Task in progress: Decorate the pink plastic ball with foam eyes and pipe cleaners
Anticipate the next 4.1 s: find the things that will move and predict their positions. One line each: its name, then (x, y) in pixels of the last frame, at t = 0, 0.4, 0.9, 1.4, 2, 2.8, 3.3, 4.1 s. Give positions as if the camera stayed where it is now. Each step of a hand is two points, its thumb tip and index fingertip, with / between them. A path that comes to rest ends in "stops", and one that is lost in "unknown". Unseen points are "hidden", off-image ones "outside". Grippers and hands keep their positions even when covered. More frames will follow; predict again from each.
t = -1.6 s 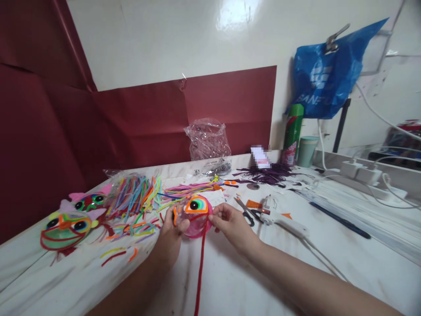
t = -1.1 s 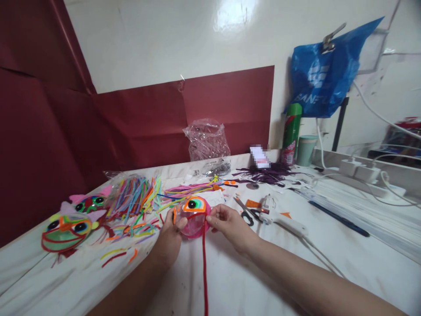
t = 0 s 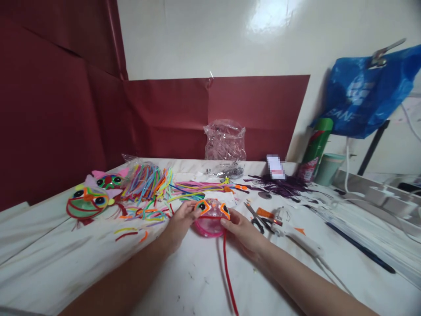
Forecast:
pink plastic ball with foam eyes: (212, 219) (211, 219) (211, 219) (210, 219) (205, 214) (206, 212) (203, 211) (208, 219)
red pipe cleaner: (225, 250) (225, 251) (225, 250) (224, 250) (216, 244) (213, 242) (218, 232) (216, 239)
left hand: (200, 207)/(201, 204) (202, 210)/(202, 205) (202, 209)/(202, 206) (208, 223)/(201, 201) (200, 222)/(196, 193) (198, 215)/(197, 193) (200, 209)/(195, 197) (209, 216)/(206, 204)
right hand: (220, 219)/(217, 211) (220, 219)/(217, 211) (220, 219)/(216, 211) (218, 219)/(215, 209) (225, 208)/(220, 205) (227, 209)/(223, 204) (233, 213)/(229, 212) (220, 217)/(219, 205)

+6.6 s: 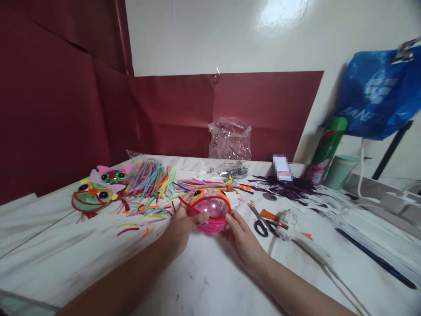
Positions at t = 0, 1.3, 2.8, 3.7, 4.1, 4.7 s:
pink plastic ball with foam eyes: (210, 211) (209, 211) (207, 213) (206, 214) (207, 213) (195, 203)
red pipe cleaner: (212, 219) (212, 225) (204, 223) (205, 219) (206, 221) (194, 210)
left hand: (209, 214)/(195, 188) (200, 216)/(203, 193) (186, 204)/(205, 199) (193, 204)/(207, 198) (193, 205)/(207, 197) (175, 193)/(194, 190)
right hand: (225, 212)/(218, 210) (225, 222)/(215, 209) (226, 219)/(224, 213) (225, 217)/(221, 209) (225, 217)/(224, 208) (227, 215)/(226, 216)

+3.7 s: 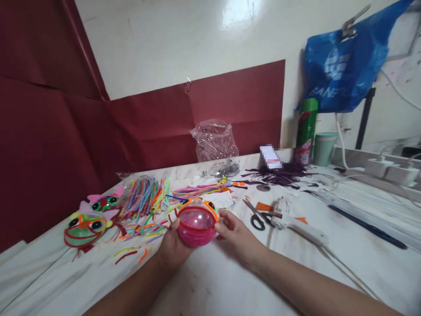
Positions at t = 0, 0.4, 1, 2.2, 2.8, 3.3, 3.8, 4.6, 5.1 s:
pink plastic ball with foam eyes: (197, 223) (198, 222) (186, 215) (194, 217) (194, 220) (197, 218) (199, 220) (204, 213) (196, 222)
red pipe cleaner: (197, 229) (198, 231) (186, 221) (195, 220) (201, 232) (205, 224) (209, 227) (214, 219) (205, 229)
left hand: (182, 216)/(197, 206) (183, 217)/(197, 205) (165, 209)/(183, 202) (183, 212)/(193, 200) (190, 227)/(184, 203) (194, 222)/(188, 206) (199, 220)/(196, 208) (200, 217)/(203, 203) (196, 227)/(192, 211)
right hand: (214, 223)/(212, 214) (214, 223)/(215, 213) (216, 220)/(217, 221) (216, 237)/(206, 216) (211, 229)/(209, 218) (215, 238)/(210, 221) (216, 239)/(210, 227) unknown

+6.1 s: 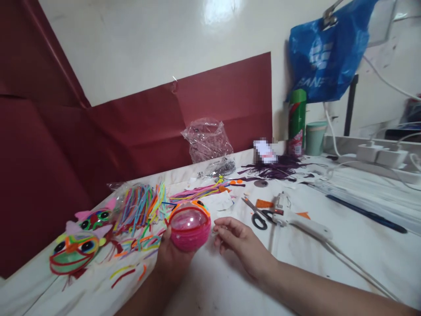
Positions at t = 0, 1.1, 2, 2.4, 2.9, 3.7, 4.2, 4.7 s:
pink plastic ball with foam eyes: (189, 226) (190, 227) (188, 227) (194, 230) (200, 232) (198, 228) (200, 232) (199, 233)
red pipe cleaner: (189, 231) (191, 231) (187, 229) (194, 234) (200, 237) (198, 228) (204, 242) (210, 244)
left hand: (169, 224)/(184, 211) (176, 227)/(186, 218) (169, 224)/(181, 211) (174, 225)/(191, 220) (185, 226)/(199, 217) (183, 223)/(193, 212) (191, 233)/(191, 212) (204, 241)/(187, 215)
right hand: (215, 227)/(214, 227) (222, 247)/(206, 224) (217, 229)/(224, 240) (214, 232)/(220, 233) (212, 231)/(221, 230) (220, 220)/(227, 233) (217, 222)/(226, 234) (216, 235)/(219, 225)

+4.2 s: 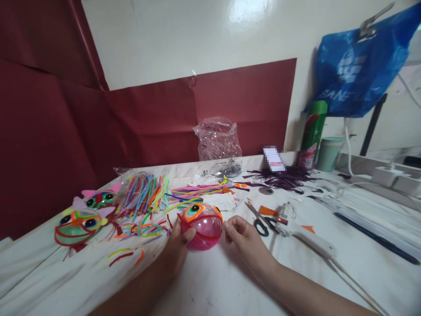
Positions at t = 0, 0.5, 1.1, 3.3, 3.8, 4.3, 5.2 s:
pink plastic ball with foam eyes: (202, 226) (201, 227) (206, 230) hidden (187, 222) (194, 224) (185, 221)
red pipe cleaner: (205, 237) (210, 240) (215, 232) hidden (185, 235) (194, 233) (181, 228)
left hand: (194, 225)/(194, 206) (205, 236)/(190, 208) (206, 241)/(197, 211) unknown
right hand: (222, 220)/(228, 233) (219, 232)/(222, 223) (213, 242)/(219, 212) (221, 218)/(222, 230) (218, 228)/(216, 227) (225, 239)/(210, 218) (222, 236)/(211, 224)

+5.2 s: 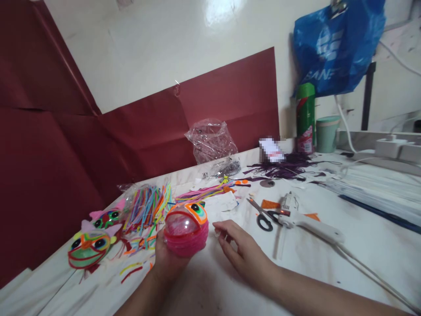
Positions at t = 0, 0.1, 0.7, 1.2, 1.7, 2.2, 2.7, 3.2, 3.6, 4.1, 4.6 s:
pink plastic ball with foam eyes: (186, 229) (187, 229) (190, 230) (193, 232) (189, 228) (199, 230) (206, 234) (207, 236) (205, 236) (205, 236) (198, 231)
red pipe cleaner: (183, 237) (183, 237) (187, 236) (191, 237) (187, 235) (206, 239) (217, 239) (218, 240) (215, 236) (211, 232) (208, 228)
left hand: (166, 223)/(185, 218) (167, 223)/(184, 220) (172, 223)/(187, 220) (176, 225)/(192, 224) (169, 223)/(187, 215) (200, 233)/(188, 213) (214, 251)/(196, 215) (216, 251)/(196, 216) (215, 248)/(195, 217) (212, 245)/(196, 218) (203, 231)/(191, 213)
right hand: (222, 239)/(210, 229) (221, 243)/(209, 232) (224, 245)/(208, 225) (222, 240)/(203, 230) (219, 236)/(212, 226) (218, 239)/(221, 216) (215, 249)/(218, 217) (212, 248)/(219, 219) (212, 248)/(215, 225) (212, 251)/(218, 226) (255, 180)/(259, 192)

